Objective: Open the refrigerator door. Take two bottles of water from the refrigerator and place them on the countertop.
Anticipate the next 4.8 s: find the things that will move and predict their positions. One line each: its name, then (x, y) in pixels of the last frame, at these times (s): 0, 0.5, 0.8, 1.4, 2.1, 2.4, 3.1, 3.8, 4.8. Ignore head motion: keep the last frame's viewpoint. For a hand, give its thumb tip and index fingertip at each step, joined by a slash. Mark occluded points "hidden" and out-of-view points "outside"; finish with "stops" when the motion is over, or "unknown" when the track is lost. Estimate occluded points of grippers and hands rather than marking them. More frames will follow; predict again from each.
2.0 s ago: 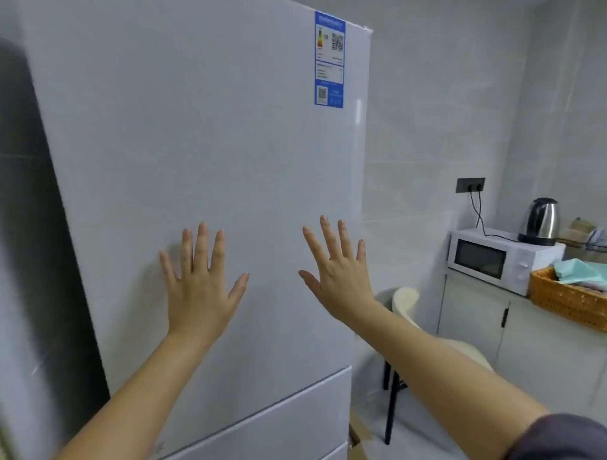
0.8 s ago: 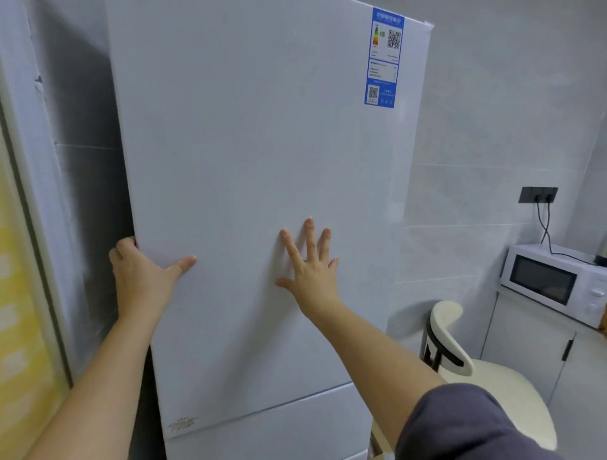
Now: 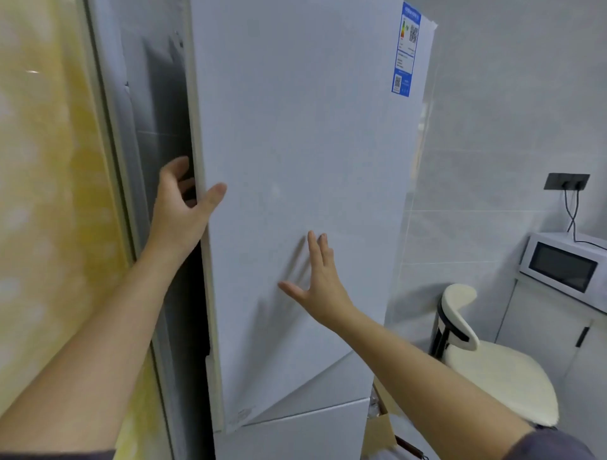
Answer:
white upper refrigerator door: (299, 194) (316, 199) (342, 207) (395, 232) (548, 234) (544, 228) (576, 219) (552, 212) (537, 203)
left hand: (227, 184)/(191, 162) (269, 168)/(229, 131) (241, 130)/(253, 150) (321, 318)/(315, 346) (473, 364)/(453, 372) (549, 371)/(498, 373) outside outside outside
right hand: (280, 282)/(312, 232) (236, 297)/(304, 228) (271, 312)/(336, 237) (390, 349)/(430, 260) outside outside outside outside outside

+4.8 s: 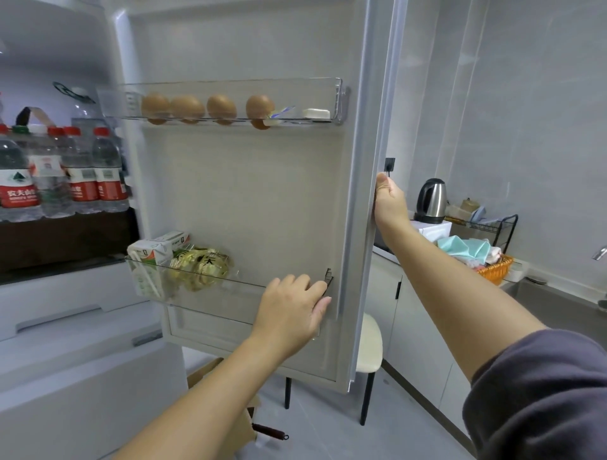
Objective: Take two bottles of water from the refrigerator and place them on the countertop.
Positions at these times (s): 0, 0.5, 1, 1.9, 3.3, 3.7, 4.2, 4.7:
white upper refrigerator door: (256, 185) (146, 202) stops
red-capped water bottle: outside outside outside outside outside outside (5, 233) (13, 235)
left hand: (323, 296)/(314, 298) (318, 300)/(292, 286) (289, 320)/(259, 276) outside outside outside outside outside
right hand: (378, 172)/(369, 179) (356, 246)/(369, 203) (338, 275)/(356, 226) (76, 338)/(70, 293) (70, 286)/(71, 257) (69, 288)/(71, 259) (66, 286)/(72, 260) (14, 259)/(54, 236)

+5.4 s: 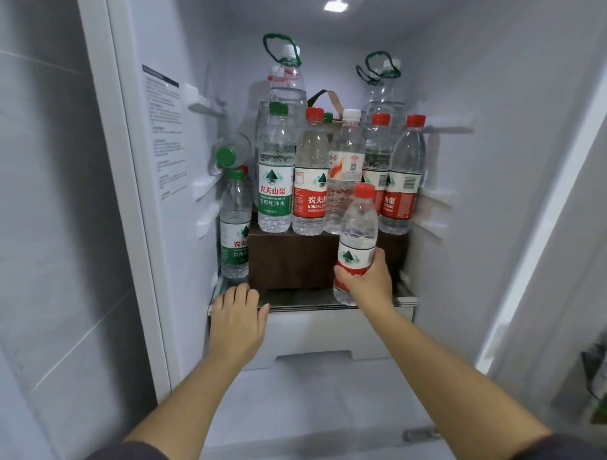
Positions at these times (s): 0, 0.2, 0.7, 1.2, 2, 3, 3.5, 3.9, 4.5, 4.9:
red-capped water bottle: (357, 247) (369, 248) (368, 250) (368, 249) (368, 249) (368, 251) (368, 250) (370, 251) (366, 342) (364, 347)
green-capped water bottle: (233, 153) (233, 153) (233, 153) (231, 146) hidden (297, 240) (297, 253) (297, 249) (293, 341) (296, 351)
left hand: (263, 303)/(251, 308) (264, 304)/(252, 308) (264, 270)/(261, 274) (235, 175)/(239, 128) (222, 115)/(223, 98) (318, 167)/(304, 170) (315, 199)/(292, 192) (320, 266)/(291, 257) (317, 376)/(293, 354) (318, 387)/(298, 360)
right hand: (335, 267)/(360, 250) (347, 267)/(374, 252) (351, 237)/(378, 222) (350, 237)/(377, 220) (350, 238)/(375, 219) (350, 240)/(377, 221) (347, 246)/(376, 225) (348, 266)/(373, 248) (345, 372)/(364, 349) (341, 377)/(363, 350)

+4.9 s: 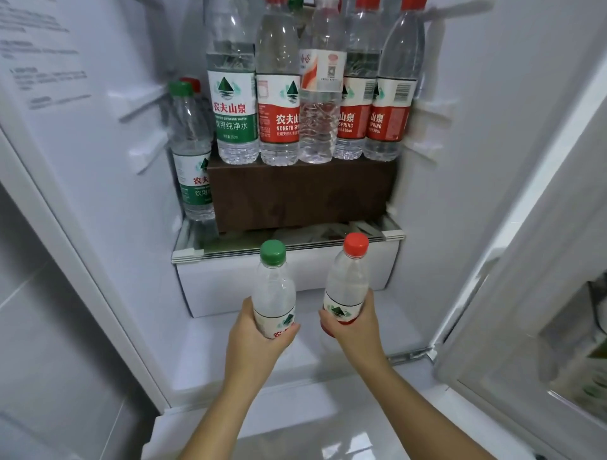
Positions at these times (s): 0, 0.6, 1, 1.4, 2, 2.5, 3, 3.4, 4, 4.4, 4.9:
red-capped water bottle: (346, 285) (348, 291) (371, 328) outside hidden hidden hidden hidden hidden hidden hidden
green-capped water bottle: (273, 294) (274, 296) (285, 321) (405, 442) hidden hidden hidden hidden hidden hidden hidden
left hand: (298, 327)/(274, 303) (297, 324)/(279, 299) (309, 352)/(288, 324) outside/(412, 445) unknown
right hand: (322, 315)/(345, 288) (322, 307)/(339, 282) (342, 343)/(359, 317) outside unknown

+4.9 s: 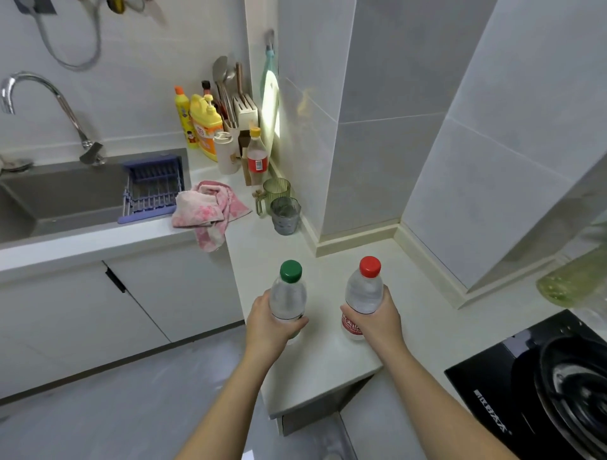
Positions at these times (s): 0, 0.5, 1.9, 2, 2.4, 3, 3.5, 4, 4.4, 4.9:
red-capped water bottle: (362, 297) (359, 282) (393, 241) (397, 237) (402, 225) stops
green-capped water bottle: (287, 298) (304, 280) (362, 235) (366, 231) (376, 223) (383, 221) stops
left hand: (309, 319)/(287, 298) (318, 300)/(300, 283) (361, 265)/(346, 255) (364, 261)/(348, 253) (372, 253)/(356, 247) (379, 251)/(364, 245) (375, 252)/(364, 246) (376, 251)/(362, 247) (368, 263)/(347, 253) (286, 317)/(259, 290)
right hand: (342, 305)/(363, 288) (343, 296)/(358, 279) (376, 261)/(392, 256) (380, 258)/(395, 252) (387, 249)/(402, 249) (390, 248)/(402, 244) (391, 250)/(402, 245) (393, 246)/(399, 246) (390, 257)/(400, 245) (321, 291)/(330, 263)

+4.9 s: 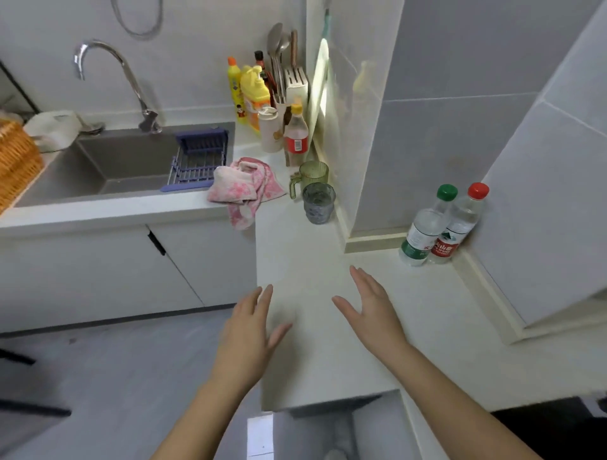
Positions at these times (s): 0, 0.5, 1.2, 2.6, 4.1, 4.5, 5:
left hand: (290, 317)/(269, 281) outside unknown
right hand: (336, 295)/(353, 265) outside/(92, 393) unknown

